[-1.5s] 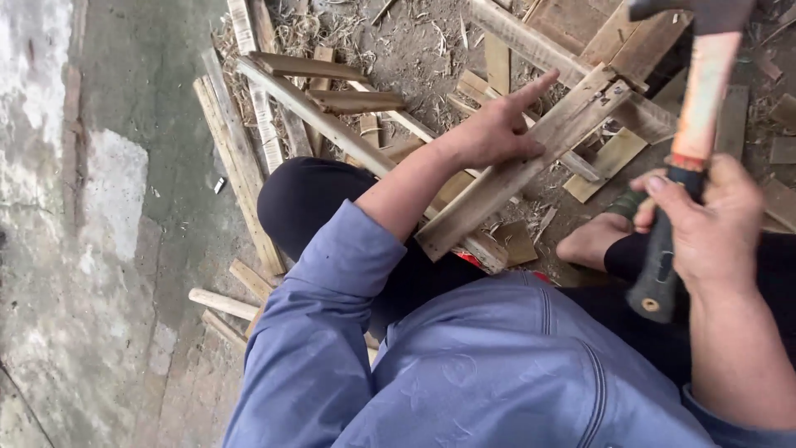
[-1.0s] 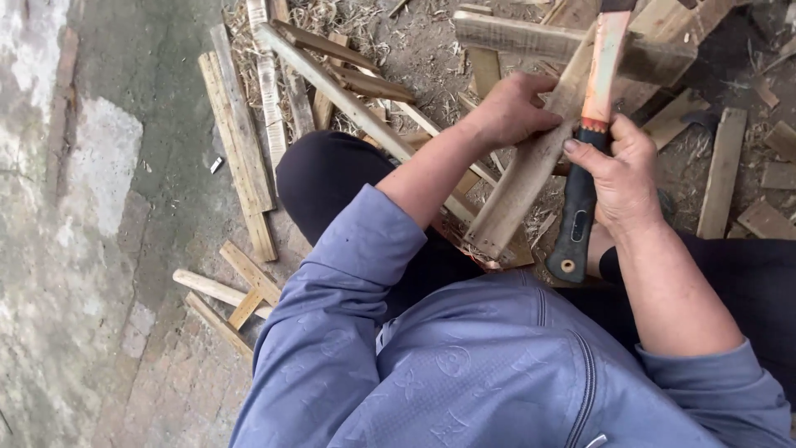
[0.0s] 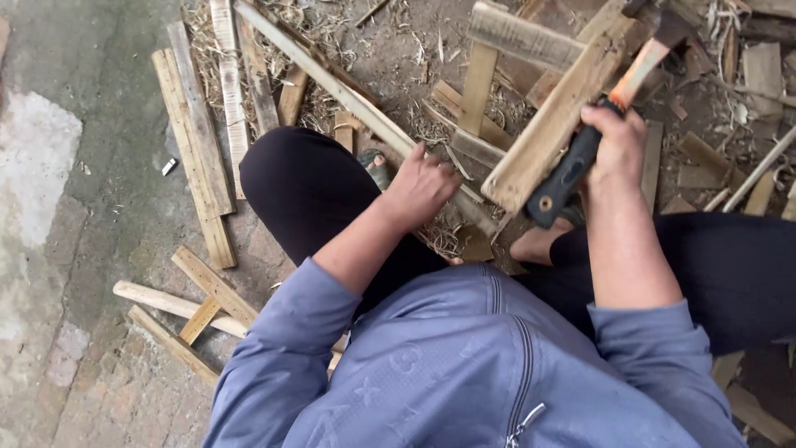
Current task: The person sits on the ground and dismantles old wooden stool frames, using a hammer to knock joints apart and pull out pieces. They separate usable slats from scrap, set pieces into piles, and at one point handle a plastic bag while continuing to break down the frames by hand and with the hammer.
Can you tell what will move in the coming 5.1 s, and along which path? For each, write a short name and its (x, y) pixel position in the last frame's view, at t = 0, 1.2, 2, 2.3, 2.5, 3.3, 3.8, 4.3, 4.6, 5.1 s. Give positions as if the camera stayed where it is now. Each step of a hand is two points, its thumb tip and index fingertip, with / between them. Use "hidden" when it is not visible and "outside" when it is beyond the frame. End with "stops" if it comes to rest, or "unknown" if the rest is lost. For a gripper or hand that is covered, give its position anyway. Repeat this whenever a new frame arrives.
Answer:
claw hammer with orange and black handle: (618, 100) (630, 94) (671, 52) outside (606, 37) outside outside (681, 130) (643, 171) (641, 168)
wooden stool frame with one protruding leg: (547, 87) (551, 82) (588, 22) (595, 83) (567, 129) (721, 50) outside outside outside outside
left hand: (447, 188)/(445, 189) (553, 122)/(568, 82) outside (538, 20)/(514, 23) (543, 55)/(521, 48) (540, 164)/(584, 99) (582, 54)/(572, 30) (554, 23)/(542, 19) (526, 30)/(515, 25) (500, 53)/(485, 29)
right hand: (586, 110)/(599, 110) (612, 78)/(610, 86) (620, 69)/(656, 14) (571, 17)/outside (572, 66)/(596, 54) outside outside (658, 137)/(683, 121) (632, 178)/(646, 162) (628, 171)/(645, 159)

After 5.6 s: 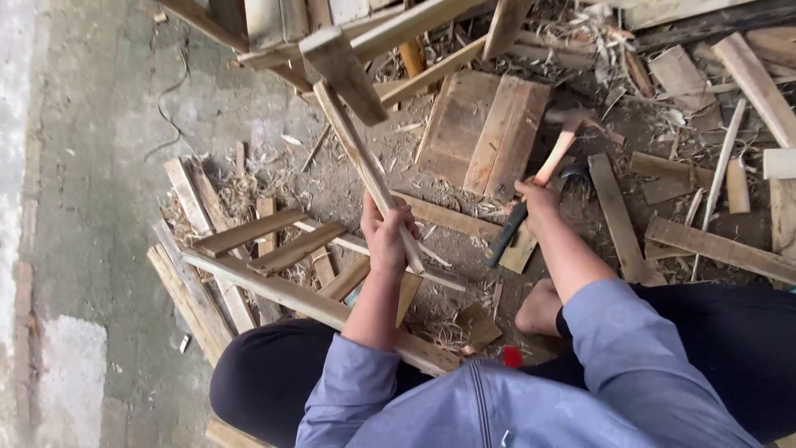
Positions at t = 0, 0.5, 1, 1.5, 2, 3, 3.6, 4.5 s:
claw hammer with orange and black handle: (540, 180) (533, 191) (521, 190) (527, 215) (548, 159) (521, 170) (475, 169) (512, 132)
wooden stool frame with one protruding leg: (388, 75) (378, 76) (374, 41) (373, 45) (373, 53) (377, 47) (367, 64) (419, 25)
block of stacked short boards: (485, 131) (485, 131) (485, 131) (475, 168) (475, 162) (467, 165) (479, 158) (502, 141)
left hand: (407, 210)/(386, 184) (406, 210)/(376, 176) (400, 211)/(369, 173) (404, 208)/(373, 171) (408, 199)/(388, 169) (404, 210)/(375, 171) (402, 208)/(383, 176) (434, 178)/(415, 142)
right hand: (514, 183)/(523, 186) (509, 191)/(521, 187) (498, 180)/(511, 188) (501, 206)/(517, 209) (527, 152)/(540, 157) (494, 172)/(514, 167) (471, 181)/(479, 179) (497, 155)/(506, 147)

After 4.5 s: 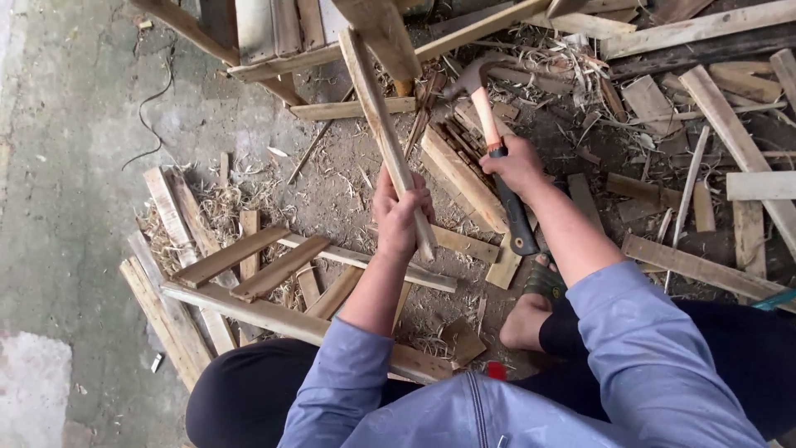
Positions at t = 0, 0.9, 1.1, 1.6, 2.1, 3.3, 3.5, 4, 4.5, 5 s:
claw hammer with orange and black handle: (496, 148) (530, 175) (525, 181) (520, 184) (521, 196) (553, 256) (558, 260) (573, 263) (561, 263) (549, 269)
wooden stool frame with one protruding leg: (410, 44) (481, 46) (482, 50) (472, 60) (479, 52) (458, 59) (453, 55) (461, 61) (463, 62) (469, 62)
left hand: (422, 192)/(404, 156) (483, 134)/(459, 111) (485, 130)/(476, 121) (490, 133)/(463, 126) (485, 140)/(450, 105) (480, 142)/(440, 113) (480, 144)/(441, 116) (475, 147)/(442, 120) (468, 151)/(438, 125) (468, 149)/(440, 124)
right hand: (482, 171)/(491, 163) (511, 193)/(516, 182) (508, 197)/(510, 183) (505, 198)/(510, 189) (512, 209)/(523, 203) (547, 268)/(557, 226) (551, 268)/(562, 226) (557, 267)/(576, 228) (547, 275)/(554, 230) (537, 281)/(543, 237)

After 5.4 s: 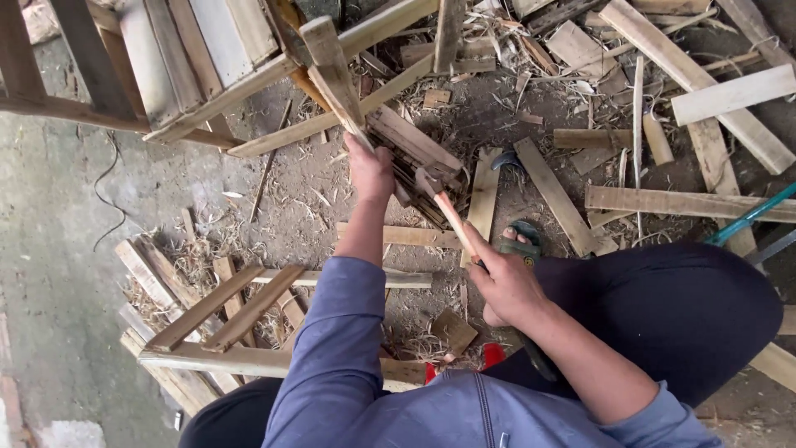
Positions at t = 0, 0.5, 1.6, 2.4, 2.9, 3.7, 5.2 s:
claw hammer with orange and black handle: (476, 255) (478, 254) (484, 253) (450, 316) (461, 308) (419, 328) (518, 246)
wooden stool frame with one protruding leg: (358, 72) (361, 82) (370, 71) (316, 223) (382, 278) (417, 288) (421, 306)
left hand: (385, 154)/(350, 133) (386, 151)/(352, 132) (355, 151)/(327, 117) (224, 351)/(261, 270) (289, 329)/(317, 316) (349, 317)/(351, 288) (409, 305)/(410, 316)
right hand: (469, 270)/(463, 225) (472, 268)/(471, 225) (477, 260)/(481, 229) (429, 324)/(444, 301) (445, 317)/(455, 296) (409, 352)/(406, 304) (502, 251)/(522, 220)

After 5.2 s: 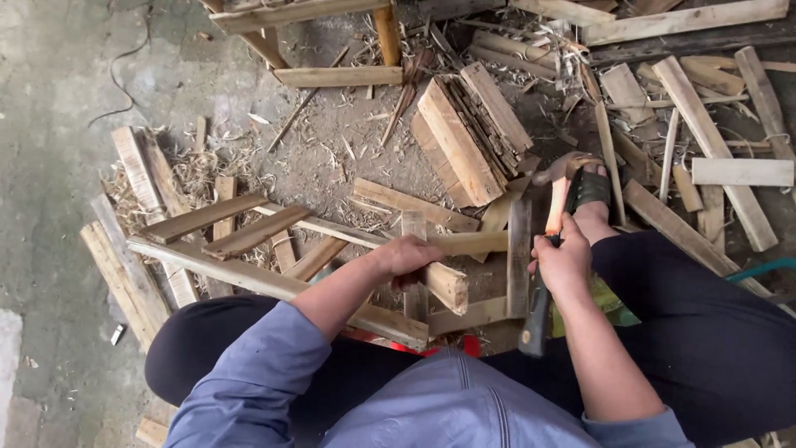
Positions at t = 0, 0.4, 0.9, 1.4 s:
claw hammer with orange and black handle: (552, 236) (536, 237) (520, 292) (554, 322)
wooden stool frame with one protruding leg: (450, 264) (457, 250) (468, 248) (469, 255)
left hand: (441, 258)/(434, 272) (427, 223)/(419, 244) (412, 255)/(428, 228) (449, 271)/(451, 230)
right hand: (539, 235)/(562, 215) (519, 247)/(543, 218) (512, 307)/(520, 268) (535, 323)/(548, 278)

